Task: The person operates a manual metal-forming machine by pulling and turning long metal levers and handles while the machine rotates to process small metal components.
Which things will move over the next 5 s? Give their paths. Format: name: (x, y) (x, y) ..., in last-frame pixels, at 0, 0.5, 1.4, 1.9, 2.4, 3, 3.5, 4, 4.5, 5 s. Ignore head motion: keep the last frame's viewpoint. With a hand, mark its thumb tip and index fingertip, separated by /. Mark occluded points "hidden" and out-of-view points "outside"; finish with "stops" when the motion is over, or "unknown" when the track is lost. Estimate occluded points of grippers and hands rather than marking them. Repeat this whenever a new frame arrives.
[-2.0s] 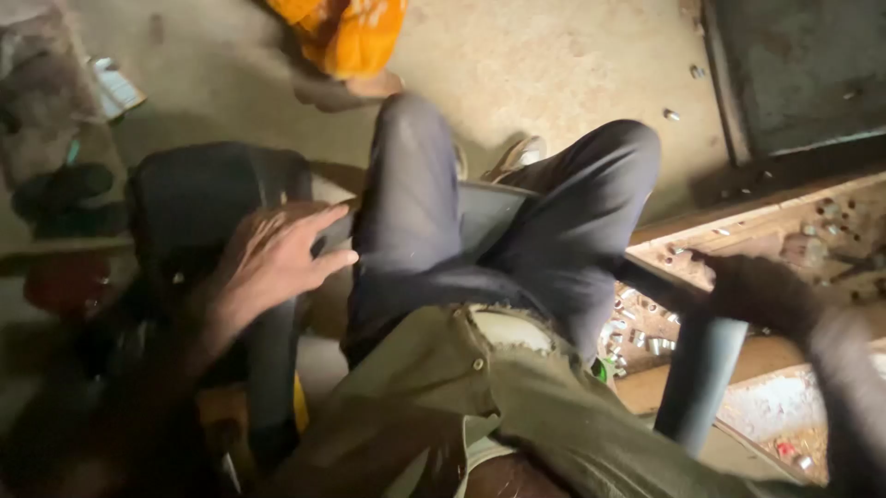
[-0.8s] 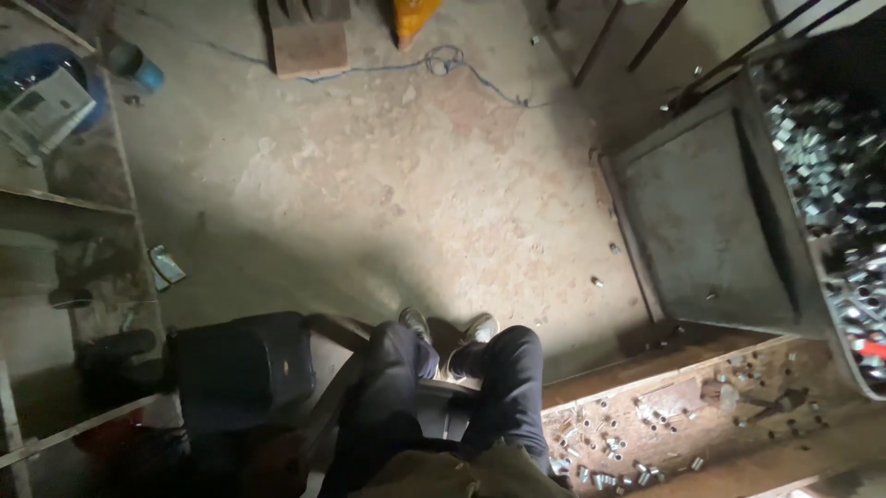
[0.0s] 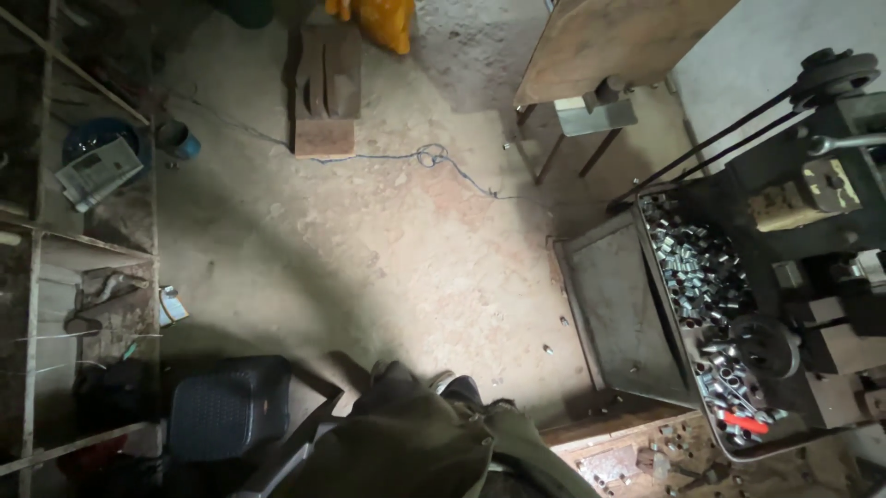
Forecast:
long steel lever with red thread: (858, 141) (858, 141) (858, 141) (874, 125) outside (871, 95) (876, 95) outside outside hidden
steel lever with round hub: hidden hidden outside (823, 493) (812, 490) outside outside outside (785, 477) (762, 443)
left hand: (344, 423)/(341, 406) (349, 392)/(346, 374) (613, 134)/(620, 105) (833, 244)/outside outside (838, 192)/outside (845, 206)/outside (847, 234)/outside outside (733, 495)/outside
right hand: (494, 390)/(494, 378) (491, 377)/(492, 366) (583, 394)/(588, 390) outside (731, 497)/outside outside outside outside (722, 486)/(680, 478) (690, 442)/(640, 446)

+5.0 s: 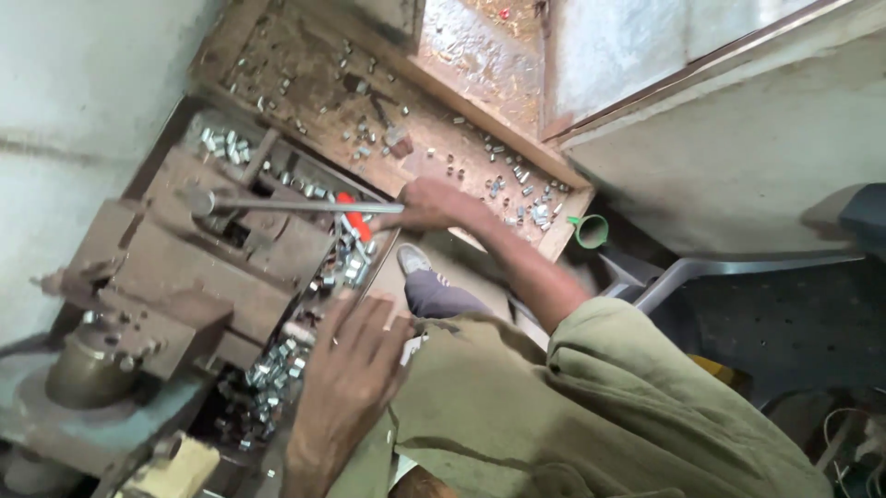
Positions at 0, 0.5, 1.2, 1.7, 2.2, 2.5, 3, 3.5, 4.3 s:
steel lever with round hub: (316, 206) (317, 253) (302, 199) (290, 157) (290, 144) (265, 137) (271, 108) (281, 109) (256, 127)
left hand: (400, 358)/(401, 317) (557, 132)/(610, 58) (507, 170)/(513, 125) (285, 365)/(274, 375) outside outside outside outside outside
right hand: (379, 230)/(423, 228) (343, 274)/(368, 271) (417, 291)/(418, 289) (352, 183)/(372, 166) (321, 161)/(329, 127) (296, 160)/(331, 136) (310, 128)/(367, 112) (314, 131)/(359, 109) (298, 152)/(339, 146)

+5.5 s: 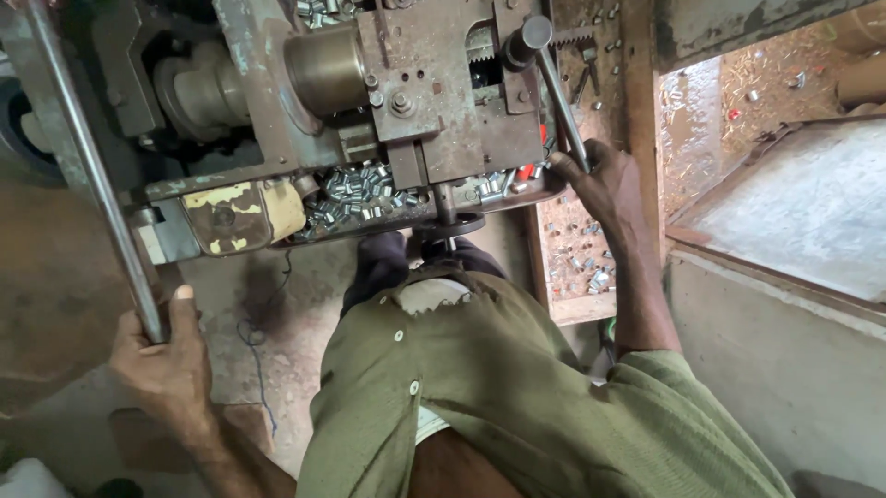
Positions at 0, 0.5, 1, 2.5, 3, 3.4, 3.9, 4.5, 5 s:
long steel lever with red thread: (90, 159) (100, 180) (85, 183) (96, 211) (83, 226) (89, 240) (92, 244) (100, 255) (129, 204)
steel lever with round hub: (565, 118) (545, 130) (521, 134) (558, 117) (550, 117) (550, 117) (532, 137) (537, 109) (566, 121)
left hand: (184, 294)/(175, 311) (198, 295)/(175, 306) (186, 296)/(159, 304) (183, 296)/(153, 288) (148, 316)/(129, 309) (147, 325)/(134, 315) (149, 330)/(138, 320) (149, 338)/(141, 330) (126, 340)/(135, 328)
right hand: (553, 159)/(569, 160) (560, 168)/(642, 122) (532, 168)/(618, 76) (572, 106)/(589, 89) (572, 112)/(583, 95) (585, 107)/(591, 92) (578, 117)/(580, 98) (573, 98)/(566, 91) (585, 118)/(585, 113)

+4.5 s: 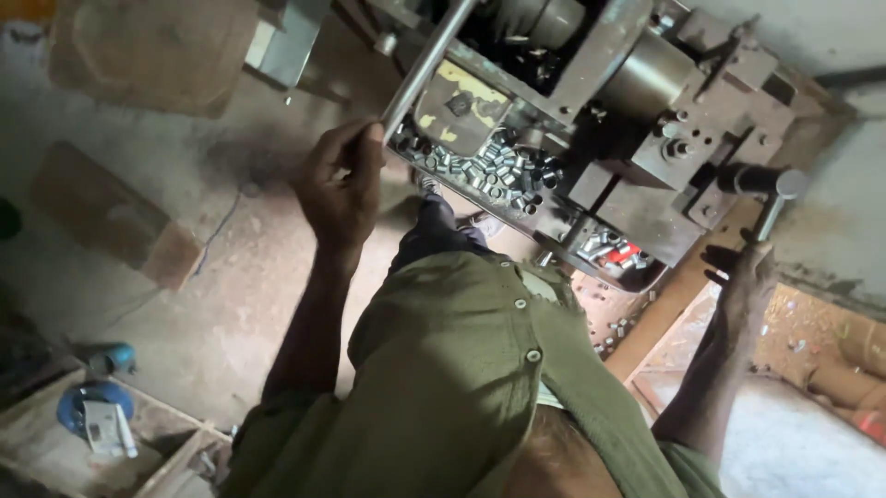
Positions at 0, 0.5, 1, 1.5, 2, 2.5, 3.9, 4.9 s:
long steel lever with red thread: (443, 41) (478, 27) (402, 7) (419, 6) (462, 26) (456, 58) (378, 10) outside
steel lever with round hub: (764, 232) (782, 258) (774, 262) (774, 260) (801, 274) (784, 299) stops
metal handwheel: (559, 252) (559, 252) (559, 252) (559, 252) (559, 252) (595, 280) (568, 282) (573, 276)
left hand: (373, 132)/(371, 120) (364, 117)/(366, 113) (232, 83)/(246, 70) (255, 100)/(272, 100) (346, 160)/(337, 124) (338, 179)/(328, 155) (225, 74)/(175, 49) (179, 61)/(164, 17)
right hand: (766, 244)/(746, 233) (756, 264)/(744, 260) (739, 263)/(734, 264) (718, 258)/(742, 259) (737, 274)/(766, 272) (562, 306)/(582, 300) (520, 289)/(515, 277) (569, 302)/(533, 299)

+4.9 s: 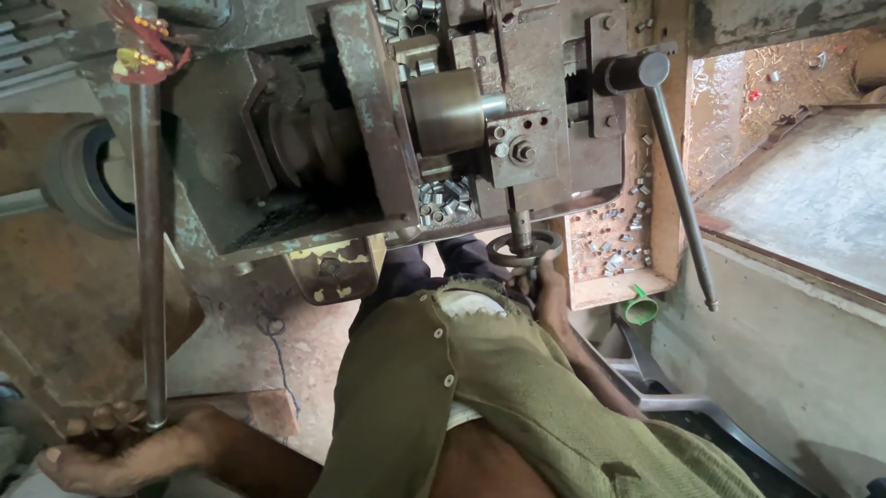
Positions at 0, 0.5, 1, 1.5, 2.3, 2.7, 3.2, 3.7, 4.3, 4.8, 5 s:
long steel lever with red thread: (150, 238) (145, 244) (148, 245) (141, 249) (143, 253) (152, 243) (168, 247) (190, 248) (168, 239) stops
left hand: (56, 478)/(25, 445) (55, 476)/(30, 446) (57, 492)/(45, 431) (57, 487)/(26, 458) outside/(14, 446) (87, 464)/(40, 442) (141, 421)/(87, 448) (197, 418)/(151, 441) (80, 458)/(69, 425) (61, 461)/(63, 418) (71, 454)/(67, 416)
right hand: (547, 254)/(517, 274) (578, 241)/(537, 257) (589, 231)/(558, 267) (585, 226)/(561, 266) (584, 227)/(546, 257) (501, 251)/(502, 250) (520, 255)/(518, 247) (516, 247)/(510, 242) (532, 249)/(525, 248) (568, 243)/(536, 260) (579, 240)/(546, 264)

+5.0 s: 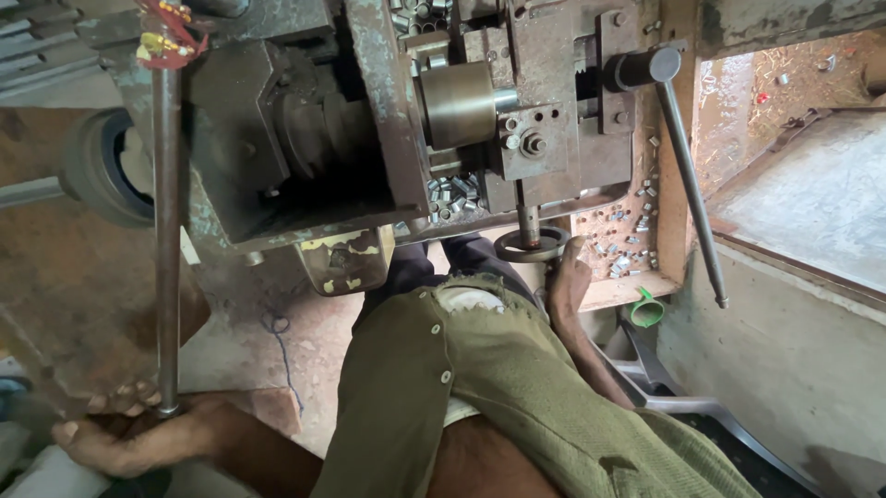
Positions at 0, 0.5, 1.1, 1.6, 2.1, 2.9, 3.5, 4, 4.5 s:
long steel lever with red thread: (168, 232) (169, 235) (167, 236) (166, 234) (190, 235) (169, 236) (168, 230) (174, 233) (176, 235)
left hand: (72, 442)/(70, 405) (70, 446)/(50, 411) (74, 444)/(69, 411) (69, 438)/(67, 411) (172, 403)/(132, 429) (67, 440)/(48, 416) (79, 429)/(52, 414) (81, 436)/(59, 409) (89, 428)/(73, 403)
right hand: (581, 238)/(548, 263) (592, 234)/(563, 272) (595, 232)/(559, 262) (543, 258)/(533, 255) (525, 251)/(525, 243) (555, 246)/(534, 269) (593, 235)/(562, 269) (537, 253)/(531, 272) (528, 273)/(515, 274)

